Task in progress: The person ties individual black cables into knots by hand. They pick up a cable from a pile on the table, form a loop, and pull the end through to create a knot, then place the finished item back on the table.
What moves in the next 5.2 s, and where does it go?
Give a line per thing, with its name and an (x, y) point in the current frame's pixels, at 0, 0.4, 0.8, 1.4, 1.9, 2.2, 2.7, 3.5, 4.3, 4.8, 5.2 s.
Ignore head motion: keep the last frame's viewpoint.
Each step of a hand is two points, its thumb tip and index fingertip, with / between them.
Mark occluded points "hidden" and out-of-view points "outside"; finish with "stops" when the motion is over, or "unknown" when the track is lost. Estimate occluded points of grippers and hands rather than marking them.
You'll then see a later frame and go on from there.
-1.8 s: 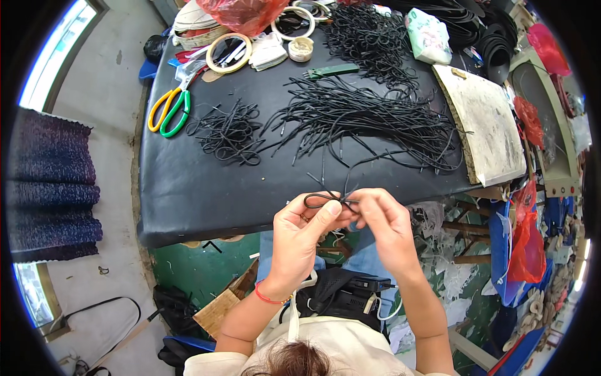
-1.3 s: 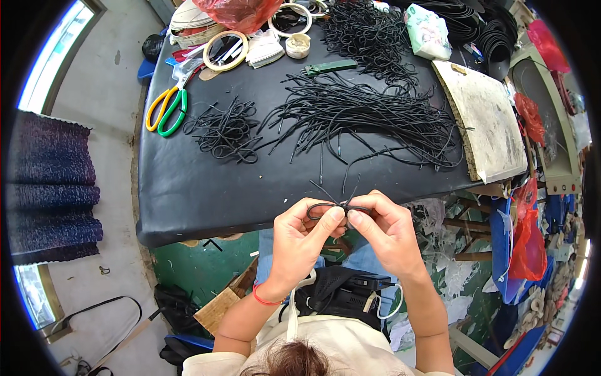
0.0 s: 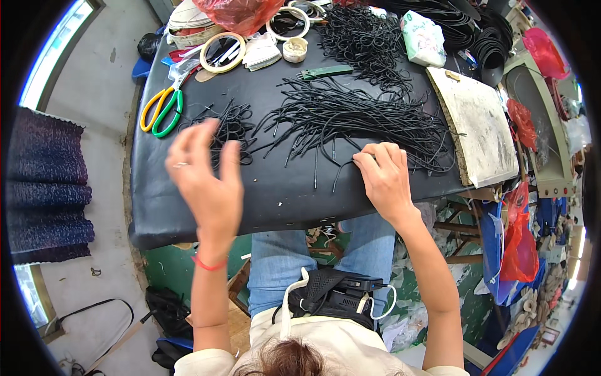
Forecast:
black cable: (359, 160) (340, 173) (307, 185) (311, 197) (315, 203) (326, 213) (325, 216) (321, 209) (322, 227) (335, 224) (340, 226)
left hand: (234, 142)/(218, 124) (309, 203)/(316, 194) (301, 184)/(312, 181) (305, 196)/(314, 196) (312, 205)/(317, 203) (324, 226)/(325, 226) (321, 223)/(322, 216) (317, 212)/(321, 198) (325, 229)/(315, 196) (334, 234)/(337, 222) (334, 242)/(338, 230)
right hand: (363, 167)/(360, 158) (355, 176)/(350, 167) (322, 195)/(319, 181) (334, 204)/(329, 189) (350, 211)/(343, 193) (341, 193)/(340, 187) (358, 195)/(356, 190) (330, 228)/(323, 218) (333, 210)/(336, 205) (341, 202)/(343, 218) (344, 196)/(351, 221)

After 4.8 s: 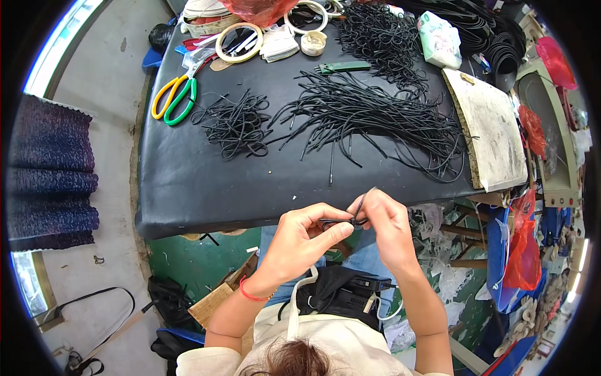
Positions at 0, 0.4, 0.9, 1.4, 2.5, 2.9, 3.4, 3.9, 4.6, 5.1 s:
black cable: (353, 220) (356, 221) (352, 215) (356, 217) (351, 204) (347, 205) (338, 205) (342, 219) (356, 216) (362, 214)
left hand: (349, 230)/(352, 218) (348, 238)/(352, 226) (350, 224)/(354, 207) (353, 226)/(351, 219) (325, 195)/(344, 198) (312, 193)/(341, 198) (342, 210)/(348, 209) (345, 223)/(350, 227) (351, 220)/(356, 208) (359, 222)/(360, 213)
right hand: (358, 198)/(359, 214) (361, 192)/(367, 218) (353, 196)/(355, 202) (357, 192)/(360, 205) (388, 186)/(356, 195) (373, 196)/(356, 197) (353, 198)/(344, 193) (353, 200)/(344, 207) (364, 205)/(360, 204) (372, 196)/(368, 200)

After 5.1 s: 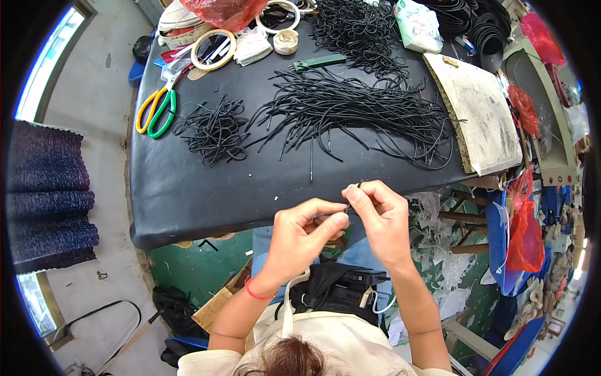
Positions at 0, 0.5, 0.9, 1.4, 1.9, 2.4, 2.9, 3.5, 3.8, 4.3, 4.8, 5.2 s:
black cable: (346, 210) (349, 193) (337, 195) (326, 194) (328, 195) hidden hidden hidden hidden hidden hidden hidden
black cable: hidden hidden hidden hidden hidden (389, 148) (339, 175) (313, 178) (291, 189) (317, 185) (329, 193) (324, 197)
left hand: (343, 218)/(344, 209) (340, 197)/(344, 190) (289, 171)/(330, 187) (319, 193)/(323, 184) (322, 198)/(323, 189) (216, 150)/(200, 136) (327, 184)/(329, 170) (310, 183)/(319, 179) (289, 172)/(301, 169) (314, 191)/(320, 192) (321, 202)/(331, 187) (316, 202)/(318, 188)
right hand: (354, 191)/(352, 194) (364, 176)/(352, 192) (384, 169)/(342, 185) (337, 199)/(333, 194) (335, 205)/(330, 197) (389, 157)/(390, 150) (349, 179)/(350, 170) (327, 184)/(319, 170) (343, 191)/(341, 178) (345, 196)/(344, 183) (339, 203)/(335, 196) (334, 217)/(329, 207)

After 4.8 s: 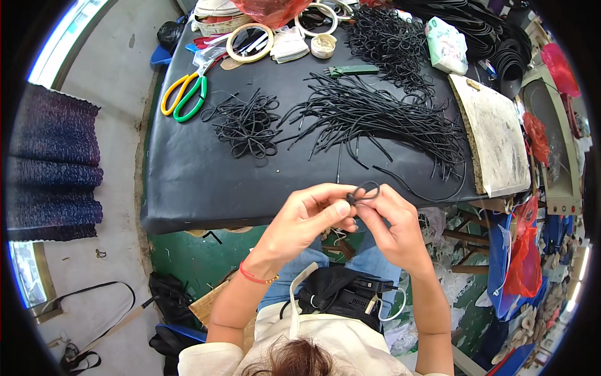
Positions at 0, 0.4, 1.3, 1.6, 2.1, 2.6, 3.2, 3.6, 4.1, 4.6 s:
black cable: (354, 197) (349, 201) (340, 216) (358, 224) (352, 219) (365, 228) (371, 197) (372, 220) (365, 198) (364, 204)
left hand: (346, 205)/(356, 191) (341, 205)/(343, 192) (348, 222)/(342, 194) (352, 234)/(352, 192) (353, 231)/(347, 209) (362, 236)/(363, 228) (368, 202)/(371, 188) (370, 223)/(378, 225) (356, 200)/(357, 192) (357, 207)/(357, 203)
right hand: (362, 208)/(359, 201) (357, 220)/(353, 211) (350, 209)/(352, 200) (361, 193)/(364, 202) (357, 207)/(366, 224) (371, 204)/(380, 226) (390, 187)/(388, 194) (381, 195)/(368, 206) (376, 207)/(372, 197) (376, 209)/(368, 205)

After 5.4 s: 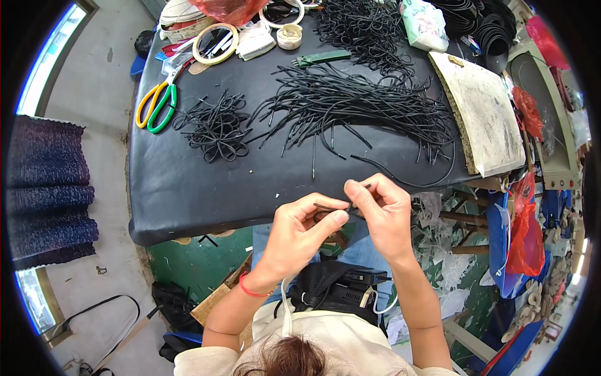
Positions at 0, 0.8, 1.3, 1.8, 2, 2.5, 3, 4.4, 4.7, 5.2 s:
black cable: (424, 186) (351, 197) (331, 191) (324, 191) (331, 191) (332, 196) (345, 208) (341, 215) (350, 216) (351, 211)
left hand: (342, 217)/(346, 205) (336, 210)/(338, 200) (329, 198)/(336, 190) (315, 187)/(326, 183) (325, 193)/(332, 186) (329, 201)/(335, 203) (330, 220)/(339, 209) (341, 230)/(341, 217) (343, 227)/(343, 224) (344, 232)/(349, 214)
right hand: (349, 189)/(352, 198) (370, 200)/(368, 188) (356, 189)/(360, 179) (348, 206)/(346, 193) (345, 203)/(344, 191) (348, 204)/(347, 189) (363, 193)/(362, 183) (344, 199)/(345, 202) (350, 188)/(350, 191) (356, 180)/(361, 189)

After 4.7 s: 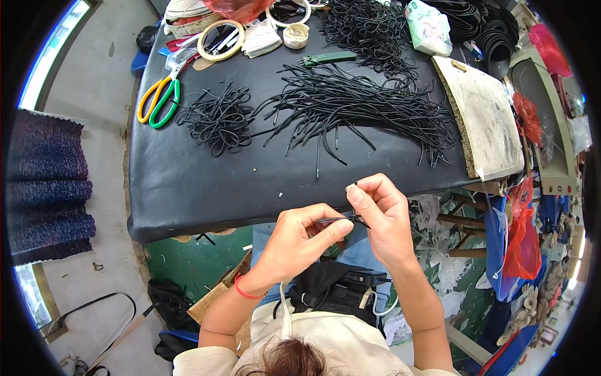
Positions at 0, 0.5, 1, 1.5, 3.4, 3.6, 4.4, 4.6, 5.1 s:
black cable: (353, 217) (354, 212) (347, 210) (356, 216) (210, 131) hidden hidden hidden hidden
black cable: hidden hidden hidden hidden hidden (374, 107) (326, 185) (329, 184) (322, 195)
left hand: (345, 228)/(345, 225) (347, 233)/(352, 215) (336, 223)/(342, 212) (353, 223)/(352, 215) (223, 133)/(209, 129) (275, 131)/(258, 107) (323, 187)/(332, 179) (321, 187)/(329, 178) (313, 179)/(323, 181)
right hand: (353, 189)/(353, 193) (359, 181)/(364, 190) (357, 195)/(351, 204) (358, 186)/(370, 207) (374, 128)/(377, 118) (373, 113)/(376, 107) (344, 195)/(343, 178) (344, 200)/(340, 182) (358, 200)/(357, 187)

